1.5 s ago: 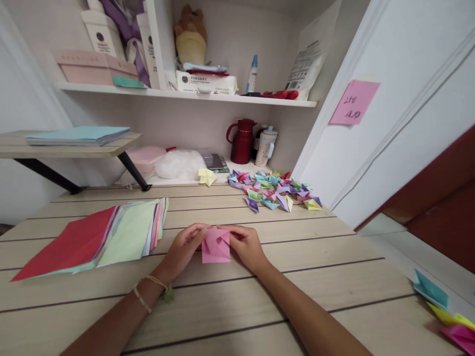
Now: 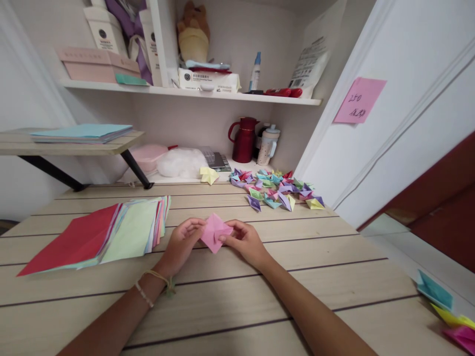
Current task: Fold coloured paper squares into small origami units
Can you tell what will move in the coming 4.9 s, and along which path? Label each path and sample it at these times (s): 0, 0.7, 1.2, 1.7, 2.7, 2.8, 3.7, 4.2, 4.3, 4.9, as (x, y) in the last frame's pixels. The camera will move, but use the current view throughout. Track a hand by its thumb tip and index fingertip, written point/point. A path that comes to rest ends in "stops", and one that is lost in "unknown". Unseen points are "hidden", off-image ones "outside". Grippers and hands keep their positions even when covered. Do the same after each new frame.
pink origami paper: (215, 232) (223, 242) (220, 241) (213, 233) (217, 235) (219, 235) (216, 240) (217, 234) (217, 231) (219, 240)
left hand: (206, 229)/(206, 226) (215, 243)/(217, 237) (219, 250)/(218, 235) (213, 238)/(211, 224) (212, 234)/(213, 230) (213, 235)/(213, 230) (212, 234)/(212, 225) (210, 233)/(213, 229) (211, 236)/(213, 228) (212, 235)/(213, 234)
right hand: (221, 241)/(221, 230) (230, 225)/(231, 224) (231, 229)/(227, 230) (222, 236)/(216, 229) (223, 239)/(217, 231) (225, 237)/(219, 231) (219, 243)/(223, 225) (222, 246)/(221, 227) (223, 241)/(221, 228) (226, 232)/(224, 224)

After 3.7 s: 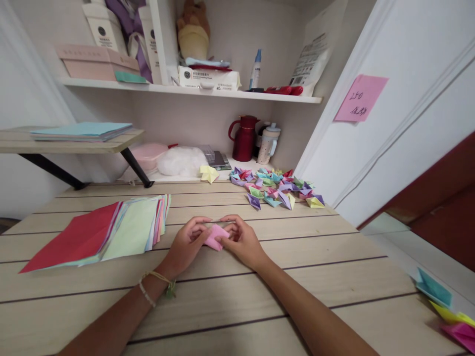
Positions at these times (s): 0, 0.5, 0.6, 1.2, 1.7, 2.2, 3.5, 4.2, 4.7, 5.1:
left hand: (212, 231)/(212, 223) (210, 231)/(212, 227) (211, 234)/(213, 226) (212, 233)/(213, 231) (214, 238)/(214, 227) (213, 239)/(214, 227) (212, 238)/(204, 229) (211, 233)/(209, 227) (216, 243)/(215, 228) (214, 237)/(217, 233)
right hand: (219, 241)/(223, 223) (221, 244)/(220, 225) (223, 239)/(221, 226) (225, 229)/(224, 222) (219, 243)/(218, 223) (220, 241)/(217, 223) (223, 236)/(216, 229) (226, 230)/(221, 223) (222, 236)/(219, 228) (222, 235)/(219, 233)

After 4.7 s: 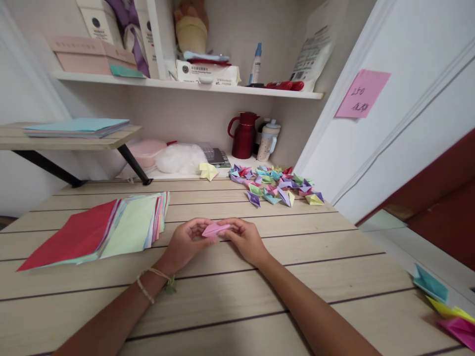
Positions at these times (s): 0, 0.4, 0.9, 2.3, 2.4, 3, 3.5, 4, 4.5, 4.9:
pink origami paper: (215, 229) (215, 229) (212, 232) (216, 232) (214, 232) (215, 238) (209, 242) (213, 229) (212, 229) (208, 233)
left hand: (215, 241)/(214, 226) (213, 234)/(217, 231) (212, 235)/(216, 226) (212, 232)/(214, 230) (211, 232)/(215, 232) (215, 234)/(216, 240) (212, 233)/(212, 238) (206, 223)/(213, 219) (214, 242)/(214, 226) (212, 238)/(205, 231)
right hand: (222, 234)/(218, 225) (221, 233)/(218, 231) (221, 235)/(215, 226) (225, 229)/(218, 224) (223, 232)/(218, 224) (218, 239)/(221, 237) (217, 245)/(216, 244) (220, 232)/(220, 232) (220, 236)/(218, 234) (213, 246)/(216, 222)

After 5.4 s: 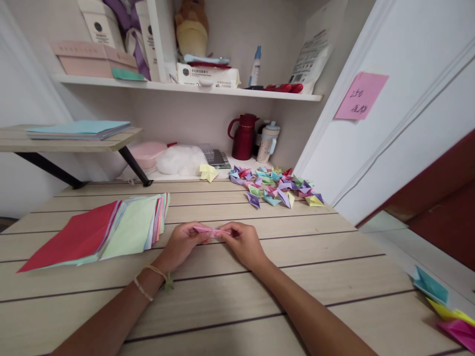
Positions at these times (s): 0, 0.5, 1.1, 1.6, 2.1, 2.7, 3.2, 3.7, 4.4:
pink origami paper: (210, 231) (212, 227) (215, 230) (211, 222) (232, 206) (242, 197) stops
red origami paper: (78, 235) (78, 235) (78, 235) (78, 235) (78, 235) (78, 235) (75, 234) (194, 206) (219, 227)
left hand: (212, 233)/(213, 233) (210, 232)/(208, 219) (213, 235)/(216, 234) (208, 227)/(207, 236) (208, 230)/(209, 237) (211, 236)/(213, 241) (211, 242)/(215, 243) (209, 230)/(208, 229) (211, 242)/(207, 221)
right hand: (218, 235)/(218, 236) (220, 234)/(215, 233) (226, 232)/(221, 231) (220, 237)/(221, 219) (241, 217)/(238, 211) (146, 250)/(143, 235) (98, 250)/(103, 254) (213, 219)/(214, 214) (245, 232)/(234, 227)

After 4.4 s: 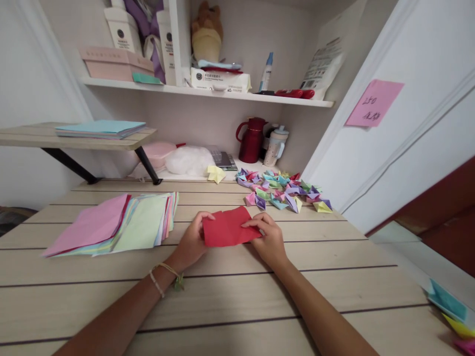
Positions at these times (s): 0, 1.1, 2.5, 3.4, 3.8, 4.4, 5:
red origami paper: (229, 227) (225, 218) (224, 217) (226, 215) (226, 220) (228, 228) (229, 230)
left hand: (221, 241)/(217, 221) (210, 219)/(202, 214) (221, 230)/(211, 208) (222, 237)/(222, 220) (220, 231)/(218, 217) (219, 228)/(222, 228) (219, 228)/(222, 226)
right hand: (254, 234)/(243, 228) (247, 225)/(243, 211) (234, 236)/(232, 233) (238, 231)/(237, 228) (237, 231)/(239, 224) (238, 232)/(235, 233) (236, 234)/(234, 235)

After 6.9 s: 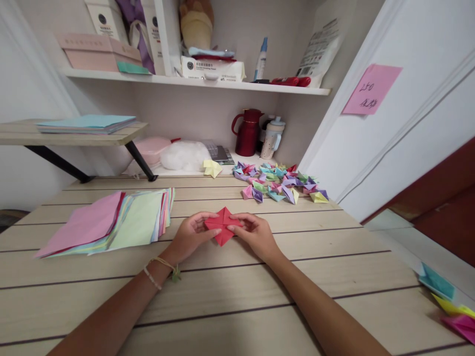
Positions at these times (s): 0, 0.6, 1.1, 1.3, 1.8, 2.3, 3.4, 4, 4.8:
red origami paper: (223, 225) (217, 222) (224, 227) (225, 227) (226, 229) (226, 235) (222, 220) (223, 221) (223, 236)
left hand: (218, 231)/(217, 218) (218, 228)/(219, 222) (218, 228)/(220, 231) (218, 228)/(222, 232) (222, 231)/(223, 223) (220, 228)/(215, 224) (214, 226)/(217, 217) stops
right hand: (232, 229)/(231, 219) (231, 230)/(226, 226) (232, 230)/(228, 230) (232, 230)/(226, 224) (232, 232)/(228, 225) (236, 234)/(221, 223) (231, 227)/(233, 208) (235, 224)/(232, 212) (231, 227)/(231, 224)

